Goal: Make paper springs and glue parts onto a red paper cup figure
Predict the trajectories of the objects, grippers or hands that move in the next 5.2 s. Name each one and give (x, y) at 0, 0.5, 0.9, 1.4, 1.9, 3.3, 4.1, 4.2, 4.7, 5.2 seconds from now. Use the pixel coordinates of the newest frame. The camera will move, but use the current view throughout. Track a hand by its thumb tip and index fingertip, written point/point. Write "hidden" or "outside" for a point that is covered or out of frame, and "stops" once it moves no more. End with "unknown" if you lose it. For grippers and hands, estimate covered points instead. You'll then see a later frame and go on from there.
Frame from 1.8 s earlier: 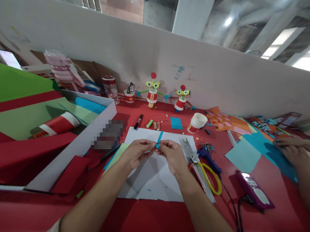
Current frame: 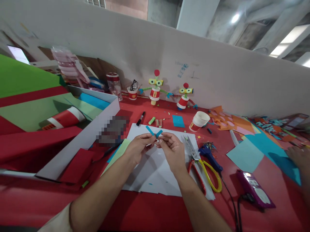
left hand: (158, 137)/(155, 138) (160, 142)/(158, 141) (160, 140)/(158, 142) (157, 137)/(154, 138) (159, 140)/(156, 139) (159, 139)/(155, 136) (160, 140)/(153, 132) (159, 140)/(153, 132) (159, 140)/(152, 131) (161, 140)/(160, 139)
right hand: (160, 140)/(160, 136) (158, 139)/(156, 139) (160, 137)/(159, 142) (156, 142)/(158, 136) (158, 141)/(157, 140) (159, 140)/(159, 140) (160, 139)/(161, 140) (160, 139)/(159, 138) (160, 138)/(161, 137) (162, 138)/(163, 136)

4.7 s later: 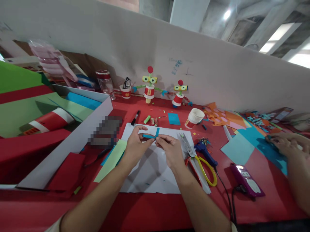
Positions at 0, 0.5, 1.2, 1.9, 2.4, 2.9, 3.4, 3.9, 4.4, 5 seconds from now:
left hand: (155, 139)/(147, 130) (157, 139)/(156, 138) (151, 138)/(151, 136) (157, 138)/(154, 140) (154, 135)/(153, 136) (156, 137)/(155, 139) (155, 139)/(153, 136) (158, 139)/(155, 138) (156, 138)/(155, 140) (155, 138)/(152, 140)

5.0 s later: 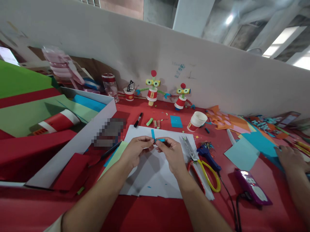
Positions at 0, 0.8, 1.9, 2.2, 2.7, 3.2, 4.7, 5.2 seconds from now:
right hand: (157, 141)/(156, 140) (160, 139)/(160, 143) (157, 142)/(155, 139) (159, 141)/(156, 137) (157, 142)/(157, 138) (157, 145)/(154, 141) (157, 146)/(154, 147) (158, 145)/(155, 149)

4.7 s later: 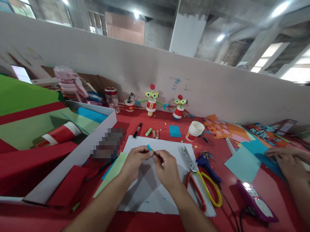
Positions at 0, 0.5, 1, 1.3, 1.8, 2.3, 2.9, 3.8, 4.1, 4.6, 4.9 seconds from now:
left hand: (155, 153)/(151, 155) (157, 152)/(155, 152) (156, 152)/(153, 153) (155, 151)/(153, 152) (155, 149)/(153, 152) (156, 154)/(155, 151) (157, 151)/(155, 152) (157, 153)/(154, 156) (154, 150)/(151, 150) (154, 150)/(151, 146) (155, 150)/(150, 147)
right hand: (155, 156)/(152, 158) (156, 155)/(154, 160) (155, 155)/(153, 161) (155, 154)/(153, 156) (156, 152)/(154, 150) (157, 150)/(157, 150) (156, 153)/(155, 150) (154, 156)/(156, 153) (152, 156)/(156, 150) (155, 153)/(155, 152) (154, 153)/(155, 150)

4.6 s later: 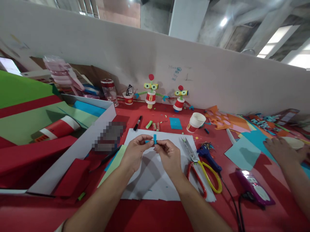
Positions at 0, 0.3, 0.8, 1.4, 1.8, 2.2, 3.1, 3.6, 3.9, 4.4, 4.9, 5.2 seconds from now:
left hand: (156, 142)/(152, 138) (156, 142)/(151, 139) (153, 138)/(153, 136) (157, 145)/(154, 141) (156, 144)/(154, 141) (156, 143)/(156, 140) (158, 144)/(156, 146) (156, 143)/(153, 147) (158, 144)/(154, 146) (158, 143)/(155, 144) stops

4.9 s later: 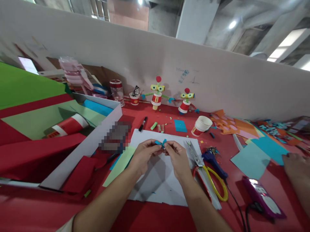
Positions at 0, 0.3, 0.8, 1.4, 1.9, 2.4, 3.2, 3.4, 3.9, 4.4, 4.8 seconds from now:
left hand: (163, 146)/(160, 145) (162, 145)/(160, 144) (159, 143)/(159, 140) (135, 141)/(133, 136) (162, 148)/(161, 147) (160, 148)/(158, 147) (162, 146)/(159, 146) (162, 145)/(160, 146) (163, 147)/(161, 143) (162, 147)/(160, 147) (162, 145)/(160, 146)

